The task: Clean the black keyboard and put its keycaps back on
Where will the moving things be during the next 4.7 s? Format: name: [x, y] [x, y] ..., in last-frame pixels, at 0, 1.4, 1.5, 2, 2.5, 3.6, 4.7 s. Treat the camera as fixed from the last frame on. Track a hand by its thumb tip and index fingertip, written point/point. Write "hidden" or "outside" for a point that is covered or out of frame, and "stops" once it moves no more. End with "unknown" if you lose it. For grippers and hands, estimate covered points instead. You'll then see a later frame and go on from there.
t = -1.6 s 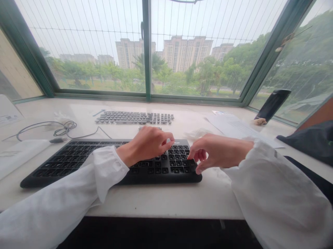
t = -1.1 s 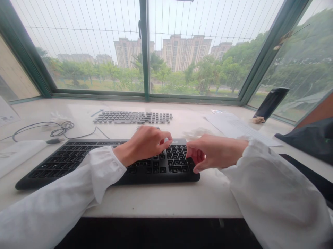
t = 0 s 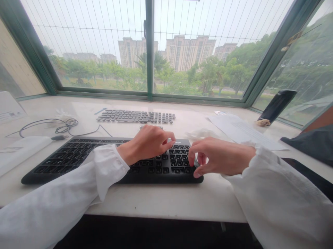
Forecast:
right hand: [195, 177]/[194, 168] [193, 180]/[195, 162] [193, 180]/[195, 162] [194, 180]/[195, 163] [194, 181]/[193, 163] [199, 174]/[193, 162] [196, 174]/[192, 164]

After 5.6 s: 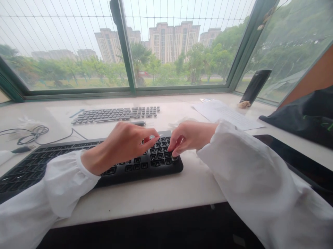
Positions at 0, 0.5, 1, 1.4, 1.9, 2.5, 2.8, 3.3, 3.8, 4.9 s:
left hand: [155, 139]/[156, 138] [165, 162]/[175, 162] [165, 164]/[177, 162] [167, 166]/[175, 167] [168, 167]/[172, 168] [170, 166]/[176, 168] [168, 168]/[177, 169] [169, 166]/[174, 169] [169, 166]/[176, 168] [164, 163]/[153, 158]

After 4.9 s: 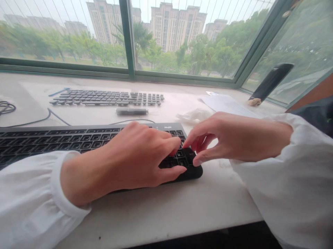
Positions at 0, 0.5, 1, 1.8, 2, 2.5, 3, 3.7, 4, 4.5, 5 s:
left hand: [179, 166]/[162, 157] [179, 166]/[164, 156] [178, 164]/[166, 157] [178, 164]/[164, 158] [177, 165]/[163, 158] [170, 153]/[181, 153] [171, 157]/[184, 157] [173, 162]/[189, 162] [172, 162]/[190, 160] [172, 160]/[192, 157] [171, 163]/[194, 158]
right hand: [193, 163]/[187, 152] [194, 162]/[192, 155] [191, 162]/[196, 157] [189, 161]/[201, 167] [190, 164]/[193, 160] [192, 145]/[192, 142] [189, 156]/[201, 140] [195, 128]/[200, 130] [197, 127]/[200, 129] stops

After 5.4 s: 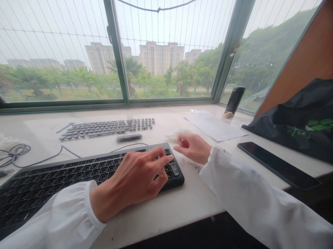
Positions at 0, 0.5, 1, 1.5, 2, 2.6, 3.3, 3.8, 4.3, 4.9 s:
left hand: [161, 168]/[173, 159] [159, 162]/[165, 158] [158, 161]/[163, 157] [158, 161]/[161, 158] [159, 160]/[162, 158] [152, 171]/[158, 175] [154, 170]/[151, 176] [154, 162]/[143, 169] [153, 160]/[141, 167] [154, 163]/[151, 164]
right hand: [175, 149]/[182, 148] [173, 172]/[184, 154] [173, 170]/[175, 159] [174, 169]/[183, 156] [173, 166]/[182, 156] [173, 180]/[169, 166] [174, 176]/[171, 161] [177, 175]/[175, 164] [177, 175]/[175, 164] [178, 171]/[174, 165]

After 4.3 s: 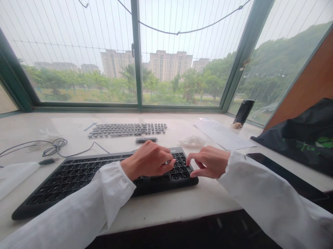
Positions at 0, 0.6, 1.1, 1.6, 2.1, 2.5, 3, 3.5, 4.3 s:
dark grey keycap puller tool: [146, 140] [146, 140] [146, 140] [147, 141] [159, 134] [183, 126] [197, 133] [203, 134] [201, 140]
left hand: [173, 160]/[161, 165] [173, 163]/[169, 164] [180, 180]/[176, 157] [144, 141]/[141, 139] [155, 135]/[153, 131] [175, 141]/[172, 132] [194, 178]/[184, 165] [194, 177]/[187, 167] [193, 175]/[184, 168]
right hand: [191, 176]/[188, 166] [192, 172]/[189, 167] [194, 173]/[188, 168] [176, 141]/[178, 143] [165, 141]/[165, 126] [174, 125]/[178, 131] [195, 125]/[193, 130] [195, 128]/[201, 144] [190, 135]/[197, 150]

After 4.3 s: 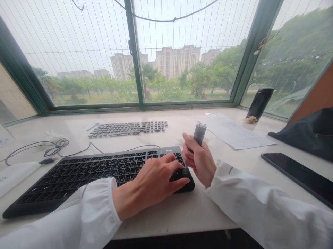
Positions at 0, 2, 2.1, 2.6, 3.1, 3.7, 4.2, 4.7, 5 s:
long black keycap: [186, 173] [184, 176] [184, 176] [184, 175] [186, 175] [185, 174] [185, 173] [188, 170] [190, 161]
dark grey keycap puller tool: [198, 138] [222, 150] [207, 135] [188, 134] [182, 136] [183, 151] [186, 150] [188, 148] [192, 144]
left hand: [188, 179]/[180, 170] [191, 187]/[180, 176] [190, 186]/[178, 176] [189, 184]/[184, 170] [189, 185]/[185, 170] [188, 186]/[188, 168] [186, 180]/[186, 168] [183, 168]/[180, 161] [179, 166]/[178, 158]
right hand: [183, 132]/[192, 151] [192, 138]/[201, 156] [187, 131]/[198, 147] [181, 135]/[191, 143] [181, 139]/[191, 146] [183, 164]/[190, 165] [187, 168]/[189, 168] [191, 166]/[197, 165] [191, 161]/[197, 159]

